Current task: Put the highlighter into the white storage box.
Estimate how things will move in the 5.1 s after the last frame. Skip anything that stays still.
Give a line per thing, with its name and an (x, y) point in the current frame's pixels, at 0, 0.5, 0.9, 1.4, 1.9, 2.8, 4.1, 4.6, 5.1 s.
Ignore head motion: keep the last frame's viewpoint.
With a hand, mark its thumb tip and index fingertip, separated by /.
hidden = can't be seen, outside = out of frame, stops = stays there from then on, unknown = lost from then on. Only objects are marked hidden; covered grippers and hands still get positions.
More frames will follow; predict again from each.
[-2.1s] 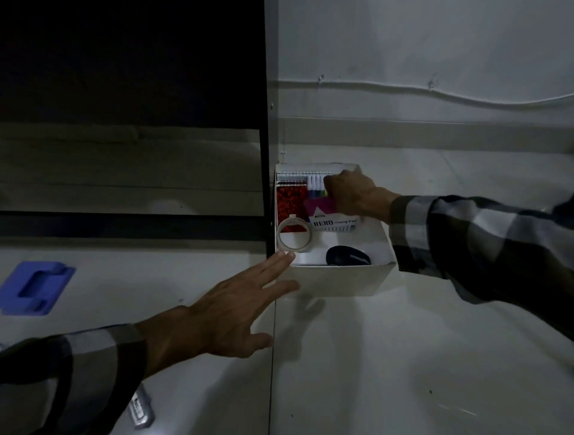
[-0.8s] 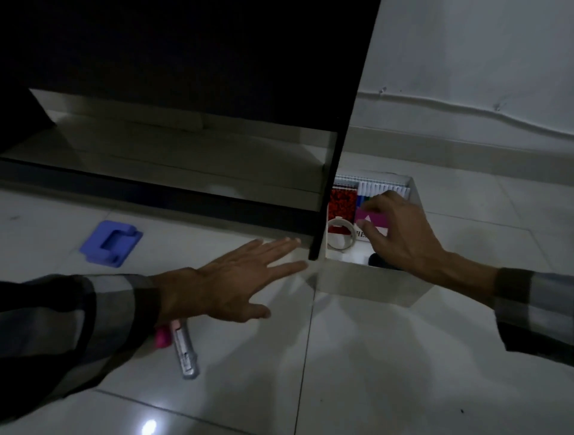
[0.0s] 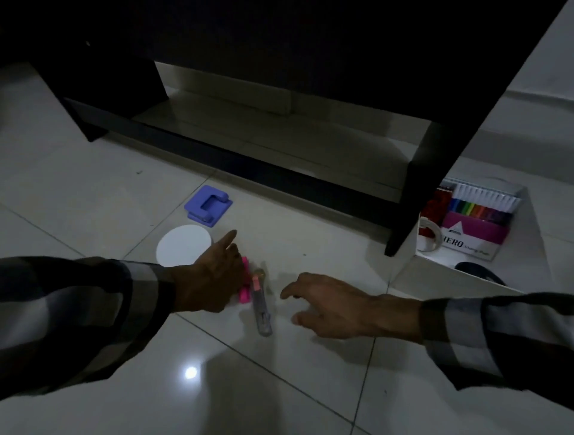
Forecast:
slim clear case with pink and yellow end: (260, 303) (259, 302) (287, 291) (349, 318) (494, 220) (471, 248) stops
green and pink highlighters: (245, 280) (245, 280) (239, 274) (257, 261) (306, 272) (409, 266) (510, 220) (494, 219) (471, 221)
left hand: (225, 291)/(235, 269) (146, 299)/(182, 271) (258, 279)/(246, 263) (256, 279)/(245, 264) (291, 288)/(287, 273) (382, 286)/(392, 273) (453, 232)/(449, 214) (393, 263)/(419, 247) (385, 265)/(418, 247)
right hand: (293, 315)/(282, 290) (275, 339)/(256, 312) (301, 318)/(299, 303) (363, 348)/(366, 338) (511, 248)/(507, 237) (475, 263)/(469, 253) (487, 229)/(483, 220) (475, 232)/(475, 223) (446, 240)/(453, 231)

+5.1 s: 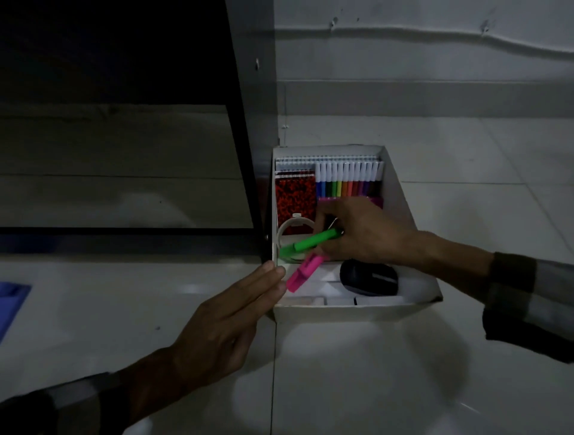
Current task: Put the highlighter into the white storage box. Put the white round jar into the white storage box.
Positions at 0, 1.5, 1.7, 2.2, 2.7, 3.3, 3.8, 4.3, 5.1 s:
slim clear case with pink and yellow end: (334, 272) (334, 272) (334, 272) (318, 252) hidden hidden hidden hidden hidden
green and pink highlighters: (309, 256) (308, 331) (308, 331) (308, 331) (308, 331) hidden hidden hidden hidden
round jar with white lid: outside outside outside outside outside outside outside outside (412, 297)
left hand: (254, 314)/(281, 281) (253, 329)/(283, 285) (250, 327)/(282, 282) (251, 331)/(283, 282) (250, 332)/(280, 282) (174, 340)/(186, 279) unknown
right hand: (314, 252)/(319, 238) (318, 278)/(323, 279) (333, 247)/(336, 244) (328, 239)/(330, 239) (322, 283)/(318, 287) (288, 295)/(282, 274) (108, 420)/(110, 372) outside/(168, 362) (402, 338)/(425, 157)

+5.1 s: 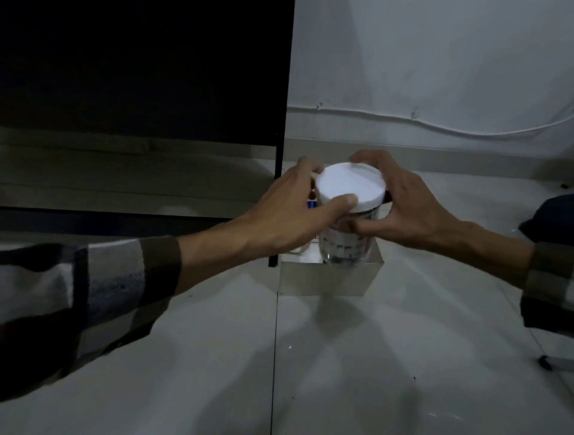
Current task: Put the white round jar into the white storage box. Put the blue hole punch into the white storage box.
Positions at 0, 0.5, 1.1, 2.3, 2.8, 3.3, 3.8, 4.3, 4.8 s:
round jar with white lid: (349, 211) (344, 209) (340, 220) stops
blue hole punch: (55, 280) (55, 280) (55, 280) (55, 280) (55, 280) (55, 280) (55, 280) (100, 287) (155, 296)
left hand: (355, 200)/(326, 170) (295, 329)/(302, 256) (295, 322)/(302, 255) (293, 319)/(301, 253) (264, 303)/(258, 242) (210, 321)/(193, 274) (120, 283)/(75, 257) unknown
right hand: (345, 223)/(352, 163) (332, 226)/(337, 182) (328, 219)/(339, 190) (332, 227)/(337, 195) (321, 237)/(323, 207) (247, 304)/(230, 261) (175, 304)/(159, 261) (189, 317)/(180, 280) (254, 282)/(253, 256)

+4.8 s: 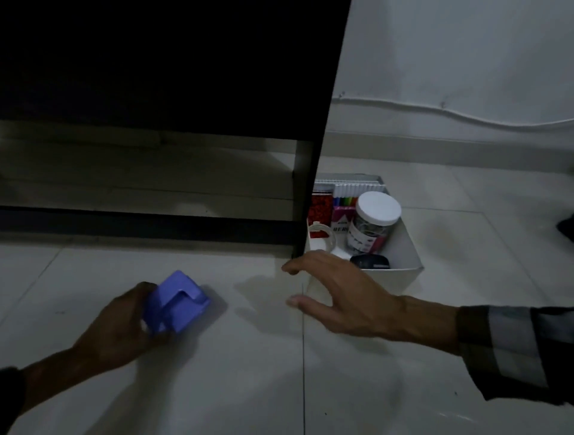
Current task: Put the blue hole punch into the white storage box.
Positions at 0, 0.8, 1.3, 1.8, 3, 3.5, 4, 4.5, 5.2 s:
blue hole punch: (176, 304) (388, 223) (375, 226) (347, 245) (383, 226) stops
white storage box: (361, 240) (361, 240) (361, 240) (361, 240) (356, 237) (351, 225) (353, 226) (353, 219) (353, 219)
left hand: (175, 342)/(166, 299) (368, 261)/(343, 220) (352, 287)/(337, 241) (329, 329)/(324, 247) (300, 322)/(315, 258) (287, 307)/(301, 249) (290, 299)/(307, 244) (298, 284)/(307, 231) (282, 292)/(294, 241)
right hand: (290, 295)/(285, 264) (361, 213)/(368, 203) (358, 216)/(351, 203) (337, 240)/(328, 227) (392, 273)/(384, 253) (386, 260)/(379, 245) (387, 255)/(395, 243) (383, 246)/(396, 250) (384, 246)/(396, 249)

